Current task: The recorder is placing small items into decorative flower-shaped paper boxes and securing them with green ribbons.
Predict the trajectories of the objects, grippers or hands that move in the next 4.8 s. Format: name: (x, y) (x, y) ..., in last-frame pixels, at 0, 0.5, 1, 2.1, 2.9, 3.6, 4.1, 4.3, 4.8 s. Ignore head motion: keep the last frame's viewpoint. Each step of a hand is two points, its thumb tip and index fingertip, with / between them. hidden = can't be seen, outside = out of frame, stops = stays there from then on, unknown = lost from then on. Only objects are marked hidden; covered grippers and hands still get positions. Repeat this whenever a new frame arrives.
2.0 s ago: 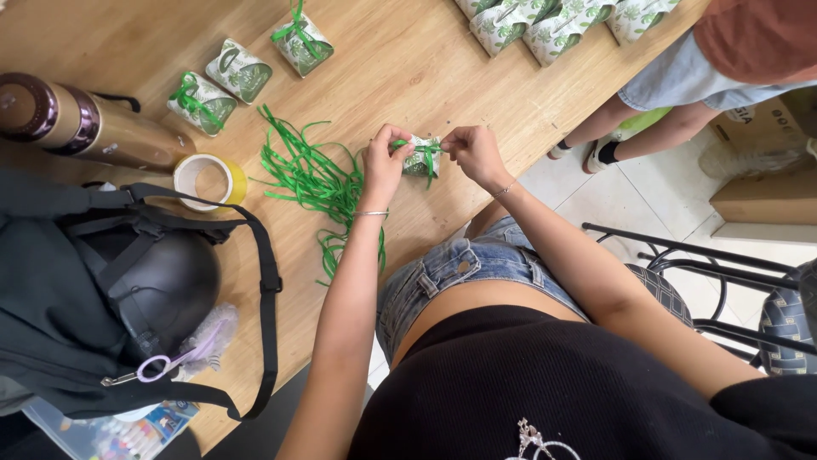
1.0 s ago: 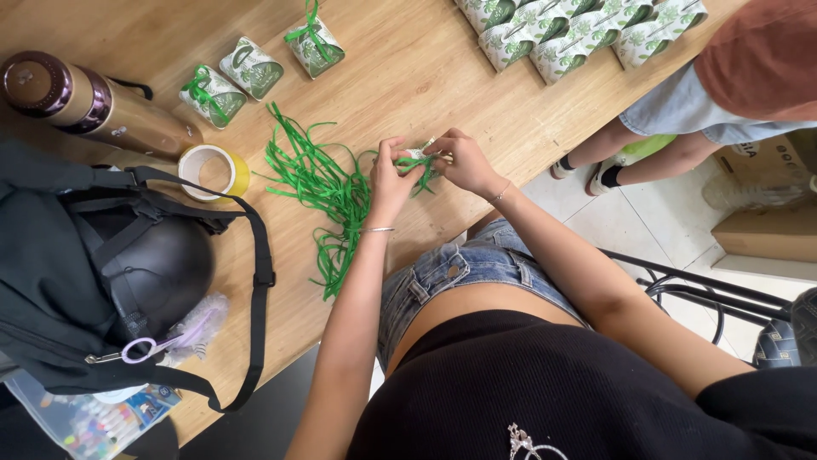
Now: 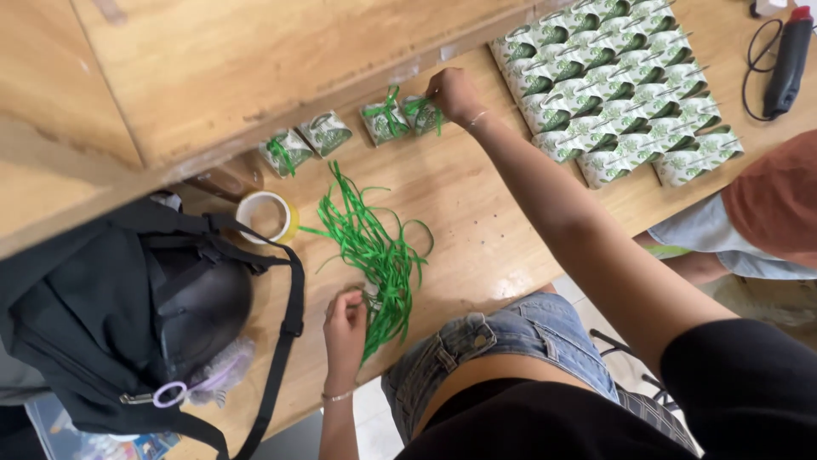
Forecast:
white and green leaf-print paper box: (423, 114) (398, 108) stops
white and green leaf-print paper box: (555, 144) (555, 144) (539, 135) (449, 233) (446, 229) (450, 244) (447, 244) (447, 248) (457, 261)
green ribbon strand: hidden hidden hidden (409, 229) (486, 257) (562, 235) (522, 249) (505, 247) (454, 237)
left hand: (363, 305)/(360, 293) (384, 293)/(384, 285) (391, 289)/(391, 283) (418, 254)/(414, 250) (435, 238)/(431, 229) (450, 242)/(444, 240) (442, 242)/(437, 238) (426, 234)/(421, 238) (374, 227)/(377, 230)
right hand: (434, 96)/(428, 92) (457, 108)/(453, 74) (542, 130)/(545, 123) (477, 234)/(476, 216) (499, 232)/(493, 233) (499, 211)/(498, 210) (453, 243)/(447, 242) (466, 238)/(462, 235) (515, 223)/(505, 218)

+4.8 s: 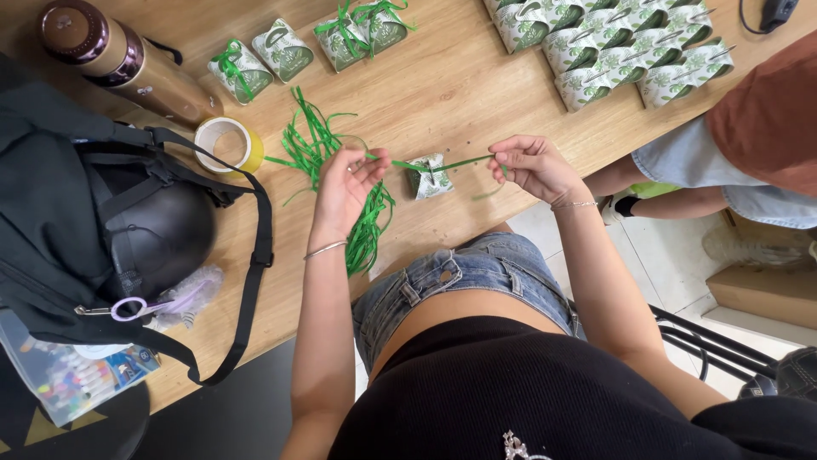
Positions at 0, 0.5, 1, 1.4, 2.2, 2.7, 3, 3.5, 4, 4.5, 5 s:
green ribbon strand: (440, 166) (440, 158) (443, 152) (444, 147) (444, 160) (433, 154) (430, 153) (434, 162) (430, 158) (433, 162) (436, 165)
left hand: (356, 151)/(359, 154) (412, 150)/(410, 126) (438, 136)/(438, 133) (448, 146)/(445, 141) (444, 154)/(434, 133) (436, 150)/(423, 135) (380, 155)/(367, 146) (335, 175)/(330, 170) (335, 173)/(334, 166) (418, 167)/(416, 157) (413, 154)/(420, 164)
right hand: (505, 155)/(495, 150) (479, 138)/(472, 130) (467, 130)/(459, 132) (455, 149)/(448, 150) (447, 158)/(447, 153) (443, 164)/(445, 168) (496, 151)/(493, 155) (547, 143)/(544, 143) (538, 141)/(539, 137) (439, 170)/(446, 163) (460, 159)/(457, 170)

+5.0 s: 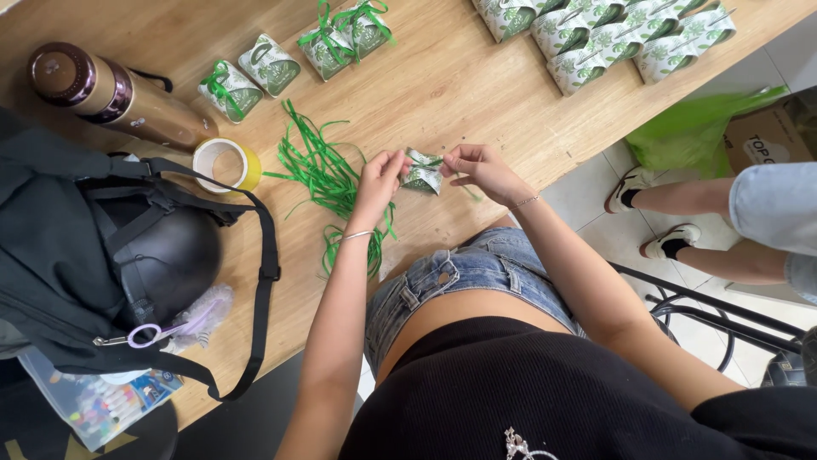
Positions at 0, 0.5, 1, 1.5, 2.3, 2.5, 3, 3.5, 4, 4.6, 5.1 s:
left hand: (401, 155)/(409, 164) (418, 153)/(422, 150) (421, 154)/(423, 147) (424, 158)/(419, 153) (423, 165)/(415, 156) (422, 166)/(415, 160) (420, 167)/(420, 161) (419, 166)/(417, 153) (423, 169)/(415, 155) (437, 167)/(427, 165) (414, 168)/(419, 162)
right hand: (448, 156)/(446, 167) (440, 135)/(435, 145) (435, 144)/(428, 141) (432, 149)/(426, 145) (427, 155)/(424, 154) (427, 155)/(425, 154) (428, 153)/(427, 151) (435, 146)/(430, 148) (434, 166)/(430, 150) (439, 161)/(438, 148) (453, 163)/(454, 151)

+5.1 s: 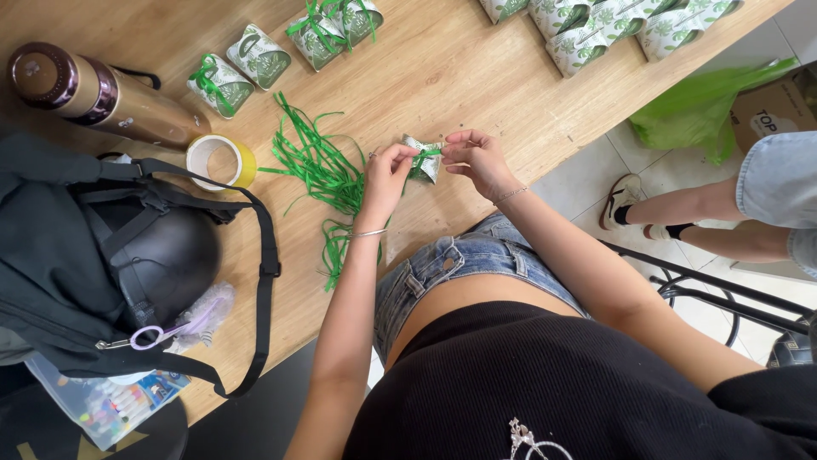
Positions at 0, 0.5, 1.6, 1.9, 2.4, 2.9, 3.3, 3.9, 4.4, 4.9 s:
left hand: (409, 158)/(414, 152) (396, 150)/(395, 141) (409, 158)/(405, 130) (432, 168)/(420, 143) (415, 155)/(411, 149) (416, 156)/(408, 152) (423, 173)/(415, 174) (425, 166)/(406, 151) (418, 148)/(414, 154) (405, 137)/(403, 150)
right hand: (450, 152)/(450, 139) (453, 160)/(451, 146) (451, 139)/(453, 137) (426, 152)/(428, 148) (425, 154)/(425, 148) (424, 160)/(427, 155) (427, 159)/(435, 153) (436, 164)/(429, 137) (434, 157)/(428, 151) (441, 156)/(433, 151)

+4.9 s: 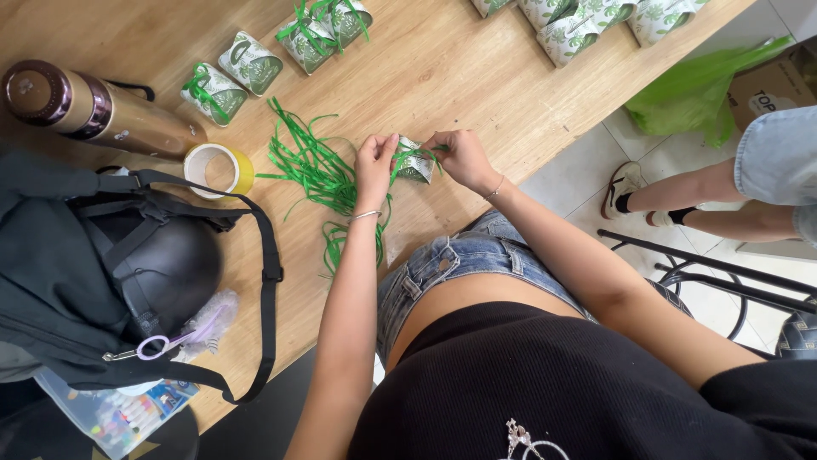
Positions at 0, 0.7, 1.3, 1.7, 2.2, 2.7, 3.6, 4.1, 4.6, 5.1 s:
white and green leaf-print paper box: (412, 161) (408, 166) (422, 81) outside outside stops
white and green leaf-print paper box: (566, 41) (566, 41) (566, 41) (566, 41) (566, 41) (561, 34) (396, 136) stops
green ribbon strand: (412, 155) (405, 163) (415, 75) outside outside stops
green ribbon strand: hidden hidden hidden hidden hidden hidden hidden (387, 180) (427, 155) (457, 136)
left hand: (395, 136)/(394, 149) (394, 132)/(393, 145) (347, 176)/(349, 174) (338, 202)/(342, 201) (353, 199)/(352, 195) (354, 195)/(354, 190) (361, 218)/(353, 215) (398, 195)/(395, 193) (387, 238)/(382, 239) (395, 230)/(384, 223)
right hand: (431, 153)/(423, 148) (414, 161)/(420, 159) (429, 65)/(428, 59) outside outside (586, 19)/(580, 5) (409, 129)/(398, 116) (386, 156)/(371, 157) (472, 65)/(457, 54) (491, 50)/(484, 48)

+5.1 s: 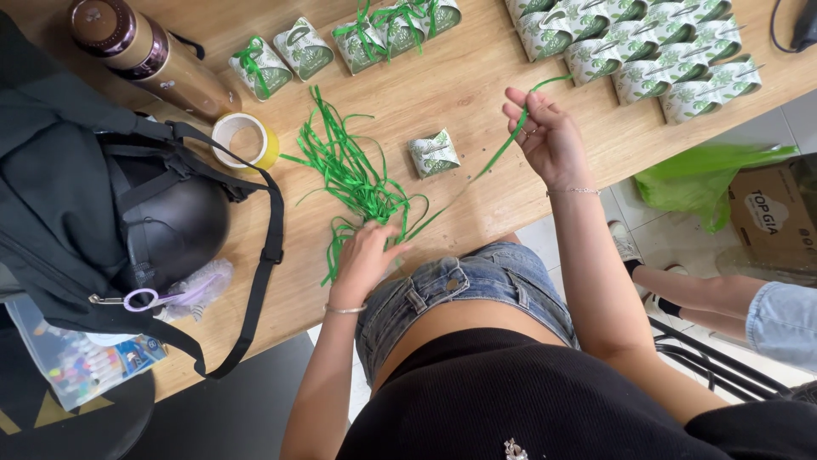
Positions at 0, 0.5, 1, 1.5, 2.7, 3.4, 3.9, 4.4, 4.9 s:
white and green leaf-print paper box: (433, 155) (438, 163) (441, 169) (439, 172) (441, 163) stops
green ribbon strand: (485, 167) (461, 218) (463, 213) (463, 217) (451, 143) (448, 126) (452, 133) (443, 131) (439, 135)
left hand: (405, 244)/(395, 235) (438, 163)/(431, 156) (435, 166)/(439, 157) (432, 161)/(426, 161) (438, 121)/(442, 115) (452, 108)/(451, 102) (455, 125)/(441, 112) (441, 120)/(428, 111) (434, 128)/(414, 118)
right hand: (535, 95)/(529, 92) (459, 156)/(463, 161) (447, 166)/(446, 165) (444, 169)/(457, 164) (486, 112)/(476, 108) (465, 129)/(460, 121) (462, 134)/(456, 122) (470, 119)/(475, 124) (482, 133)/(480, 140)

